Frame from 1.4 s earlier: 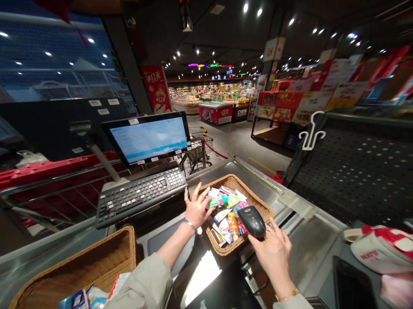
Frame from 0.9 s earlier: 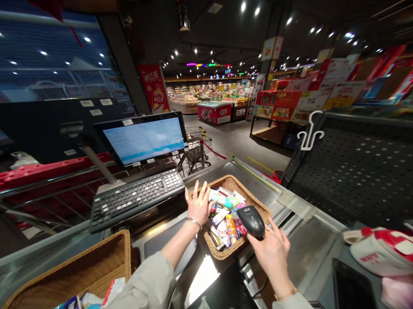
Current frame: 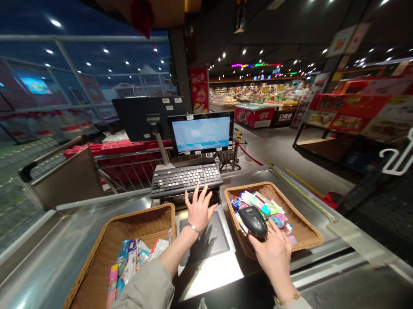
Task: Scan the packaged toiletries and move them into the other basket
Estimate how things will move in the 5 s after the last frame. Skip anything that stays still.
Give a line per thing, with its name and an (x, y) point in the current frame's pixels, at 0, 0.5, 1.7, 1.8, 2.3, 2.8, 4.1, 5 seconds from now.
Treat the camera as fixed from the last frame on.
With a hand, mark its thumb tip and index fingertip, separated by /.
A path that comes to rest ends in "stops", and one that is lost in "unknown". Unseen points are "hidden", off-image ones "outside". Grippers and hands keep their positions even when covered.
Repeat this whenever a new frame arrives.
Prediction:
black barcode scanner: (253, 221) (225, 225) (202, 230) (202, 230) (203, 231) (206, 232) (201, 233) (196, 238)
small yellow packet: hidden hidden (132, 282) (132, 282) (132, 282) (132, 282) (155, 231) (171, 220)
right hand: (252, 232)/(256, 228) (225, 236)/(228, 230) (202, 241)/(207, 237) (201, 241)/(207, 237) (202, 242)/(208, 241) (205, 241)/(211, 239) (204, 244)/(205, 240) (202, 248)/(201, 245)

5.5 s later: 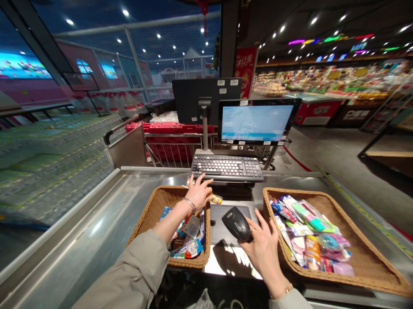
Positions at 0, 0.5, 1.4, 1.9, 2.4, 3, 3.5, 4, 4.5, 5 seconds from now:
black barcode scanner: (237, 224) (241, 224) (270, 228) (293, 235) (320, 245) (348, 256) (330, 244) (282, 223) (251, 216) (243, 219)
small yellow packet: (216, 199) (219, 199) (240, 198) (259, 201) (279, 209) (296, 223) (288, 236) hidden hidden hidden
left hand: (211, 197)/(211, 196) (214, 197)/(212, 197) (235, 196)/(232, 194) (253, 198)/(250, 197) (270, 203)/(270, 202) (291, 221)/(300, 220) (279, 211)/(286, 202) (240, 204)/(244, 195) (203, 205)/(206, 197) (186, 218)/(190, 205)
right hand: (243, 236)/(241, 233) (246, 237)/(245, 232) (273, 241)/(273, 234) (292, 245)/(297, 241) (316, 253)/(322, 253) (346, 266)/(348, 268) (324, 250)/(330, 251) (281, 232)/(284, 230) (250, 226)/(253, 224) (244, 229)/(247, 226)

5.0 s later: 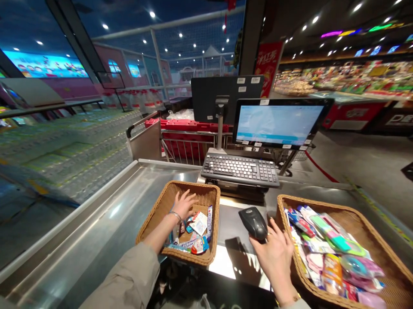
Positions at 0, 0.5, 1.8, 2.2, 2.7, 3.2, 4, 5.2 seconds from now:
black barcode scanner: (254, 223) (255, 226) (250, 222) (249, 222) (252, 224) (254, 226) (255, 230) (272, 234)
flat blue case with white label: hidden (188, 221) (184, 217) (186, 207) (203, 200) (219, 199) (230, 202) (243, 203)
left hand: (194, 213)/(199, 202) (181, 223)/(192, 205) (183, 220)/(182, 214) (182, 209)/(183, 206) (198, 202)/(198, 200) (212, 201)/(212, 200) (223, 205)/(222, 203) (235, 203)/(234, 203)
right hand: (254, 234)/(257, 232) (254, 236)/(258, 235) (249, 232)/(254, 232) (249, 232)/(253, 229) (253, 235)/(255, 230) (257, 239)/(257, 232) (259, 244)/(258, 236) (275, 249)/(275, 238)

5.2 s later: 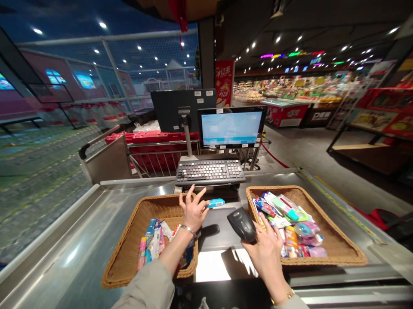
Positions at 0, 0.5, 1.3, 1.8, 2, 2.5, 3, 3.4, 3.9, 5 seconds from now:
black barcode scanner: (243, 225) (261, 227) (293, 234) (314, 243) (327, 248) (332, 250) (305, 233) (274, 224) (244, 222) (230, 226)
flat blue case with white label: (216, 203) (230, 203) (256, 204) (267, 209) (273, 210) (279, 239) stops
left hand: (209, 206)/(208, 205) (224, 205)/(223, 204) (251, 205)/(250, 203) (261, 208)/(263, 208) (266, 210)/(268, 209) (273, 217)/(274, 210) (257, 212)/(254, 197) (234, 213)/(229, 197) (192, 216)/(189, 202) (154, 233)/(158, 220)
right hand: (247, 237)/(245, 228) (262, 238)/(263, 232) (292, 244)/(298, 242) (312, 252)/(317, 254) (323, 255)/(327, 260) (327, 257)/(330, 263) (301, 241)/(305, 243) (273, 233)/(278, 232) (244, 232)/(247, 228) (229, 235)/(234, 236)

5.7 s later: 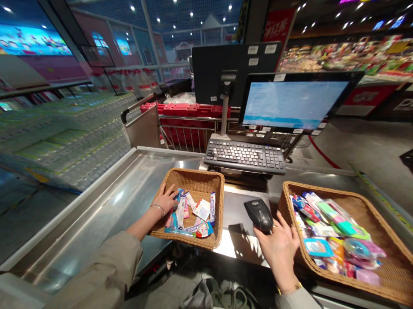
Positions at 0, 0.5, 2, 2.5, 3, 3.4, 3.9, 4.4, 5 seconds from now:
black barcode scanner: (259, 215) (260, 214) (264, 214) (268, 216) (268, 216) (268, 217) (268, 218) (266, 216) (263, 216)
pink and yellow tube: hidden hidden (199, 202) (201, 198) (203, 201) (202, 201) (204, 197) (199, 195) (205, 187)
left hand: (173, 203)/(179, 205) (177, 205)/(178, 210) (193, 208)/(197, 199) (197, 203)/(197, 202) (196, 202)/(196, 203) (200, 209)/(197, 203) (208, 205)/(200, 197) (198, 198)/(195, 193) (197, 192)/(198, 184)
right hand: (257, 224)/(261, 224) (259, 224)/(263, 224) (262, 223)/(266, 224) (266, 225)/(270, 226) (266, 226)/(271, 227) (267, 226)/(272, 225) (266, 226)/(271, 227) (266, 226)/(269, 223) (263, 227)/(266, 224)

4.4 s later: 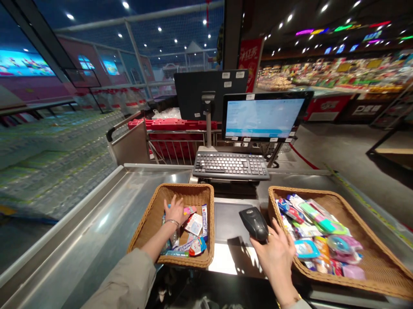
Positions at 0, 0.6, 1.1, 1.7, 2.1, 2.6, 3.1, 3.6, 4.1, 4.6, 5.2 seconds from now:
black barcode scanner: (254, 224) (252, 224) (253, 227) (249, 226) (252, 228) (259, 230) (279, 234) (319, 244) (356, 264) (367, 268) (310, 231)
pink and yellow tube: (188, 210) (192, 201) (205, 197) (223, 197) (230, 197) (238, 198) (250, 200) (276, 204) (303, 217) (315, 228) hidden
left hand: (189, 213)/(186, 208) (187, 207)/(188, 198) (198, 203)/(199, 194) (218, 204)/(217, 193) (224, 203)/(224, 192) (231, 204)/(232, 193) (241, 204)/(242, 194) (265, 209)/(266, 199) (290, 218)/(291, 208) (295, 216)/(297, 197) (259, 209)/(260, 194)
right hand: (255, 234)/(258, 231) (252, 236)/(256, 233) (255, 239)/(256, 233) (253, 240)/(253, 231) (258, 242)/(254, 231) (265, 245)/(262, 236) (282, 247)/(282, 238) (315, 254)/(322, 249) (350, 271)/(356, 272) (361, 276)/(365, 279) (306, 240)/(312, 237)

